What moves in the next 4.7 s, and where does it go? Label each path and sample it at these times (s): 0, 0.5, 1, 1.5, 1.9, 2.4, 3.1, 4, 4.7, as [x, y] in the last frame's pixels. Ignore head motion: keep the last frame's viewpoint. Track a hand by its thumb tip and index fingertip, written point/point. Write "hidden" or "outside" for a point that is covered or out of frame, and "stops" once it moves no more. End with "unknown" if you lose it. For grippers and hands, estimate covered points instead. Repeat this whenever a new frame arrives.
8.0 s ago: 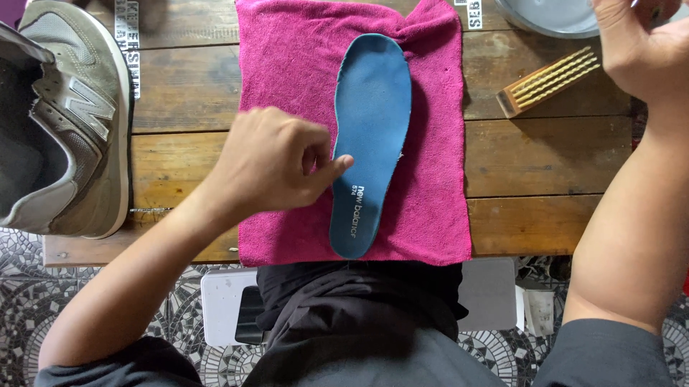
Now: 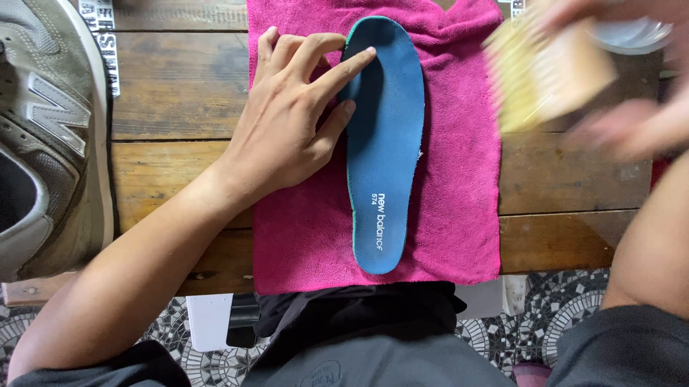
wooden scrub brush: [551, 73] [397, 191] [390, 147] [388, 204] [383, 223] [392, 147] [382, 164] [406, 180] [418, 151]
right hand: [593, 139]/[547, 42] [399, 231]/[383, 184] [378, 190]/[372, 136] [382, 220]/[392, 196] [384, 246]/[366, 213] [382, 178]/[387, 135] [381, 190]/[382, 157] [402, 200]/[406, 177] [408, 181]/[416, 142]

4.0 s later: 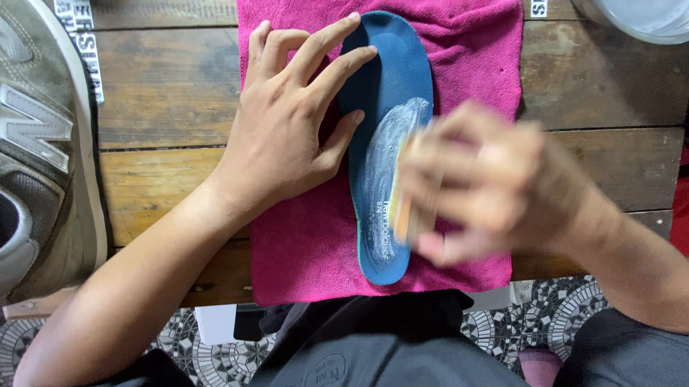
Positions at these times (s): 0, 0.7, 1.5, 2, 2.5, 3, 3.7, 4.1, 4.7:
wooden scrub brush: [413, 191] [426, 159] [408, 199] [390, 252] [399, 154] [408, 154] [384, 173] [402, 180] [377, 267]
right hand: [408, 212]/[413, 188] [415, 190]/[425, 149] [390, 218]/[407, 197] [380, 287]/[374, 246] [392, 184]/[396, 140] [386, 205]/[403, 149] [373, 208]/[379, 164] [396, 207]/[398, 168] [369, 285]/[362, 261]

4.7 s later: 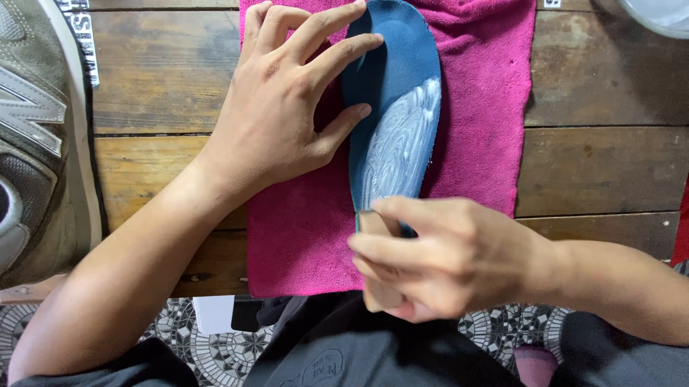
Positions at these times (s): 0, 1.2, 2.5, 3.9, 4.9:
wooden scrub brush: [379, 261] [411, 156] [422, 125] [422, 170] [414, 239]
right hand: [370, 279]/[364, 254] [399, 187]/[408, 146] [399, 167]/[419, 102] [405, 194]/[419, 161] [406, 282]/[394, 234]

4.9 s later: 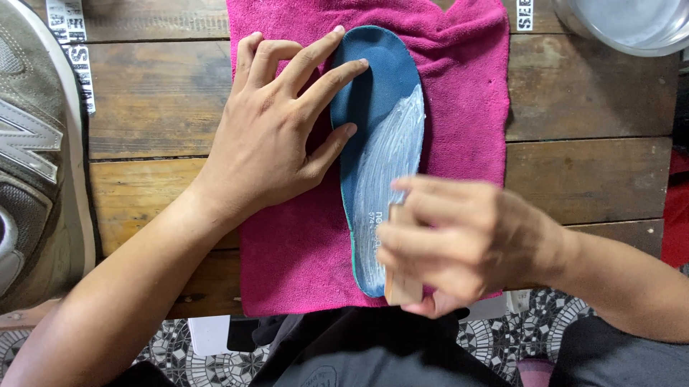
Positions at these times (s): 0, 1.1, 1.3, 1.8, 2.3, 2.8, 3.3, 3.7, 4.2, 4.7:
wooden scrub brush: [402, 255] [403, 191] [372, 267] [390, 167] [392, 251] [383, 281] [405, 203] [405, 217] [426, 180] [401, 255]
right hand: [394, 297]/[382, 250] [381, 219]/[396, 181] [357, 295]/[353, 270] [365, 208]/[382, 158] [375, 275]/[397, 262] [361, 299]/[366, 289] [387, 229]/[399, 211] [388, 238]/[403, 227] [410, 215]/[416, 178] [383, 278]/[399, 263]

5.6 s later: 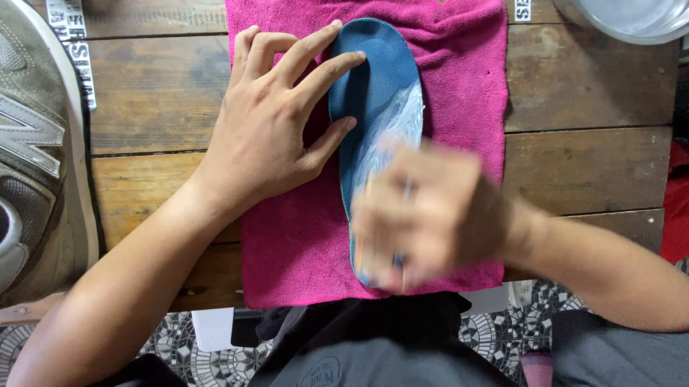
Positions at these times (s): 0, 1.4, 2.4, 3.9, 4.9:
wooden scrub brush: [377, 231] [419, 143] [411, 192] [373, 253] [375, 263]
right hand: [354, 241]/[370, 230] [396, 175]/[415, 139] [394, 224]/[408, 191] [354, 292]/[356, 258] [357, 282]/[372, 264]

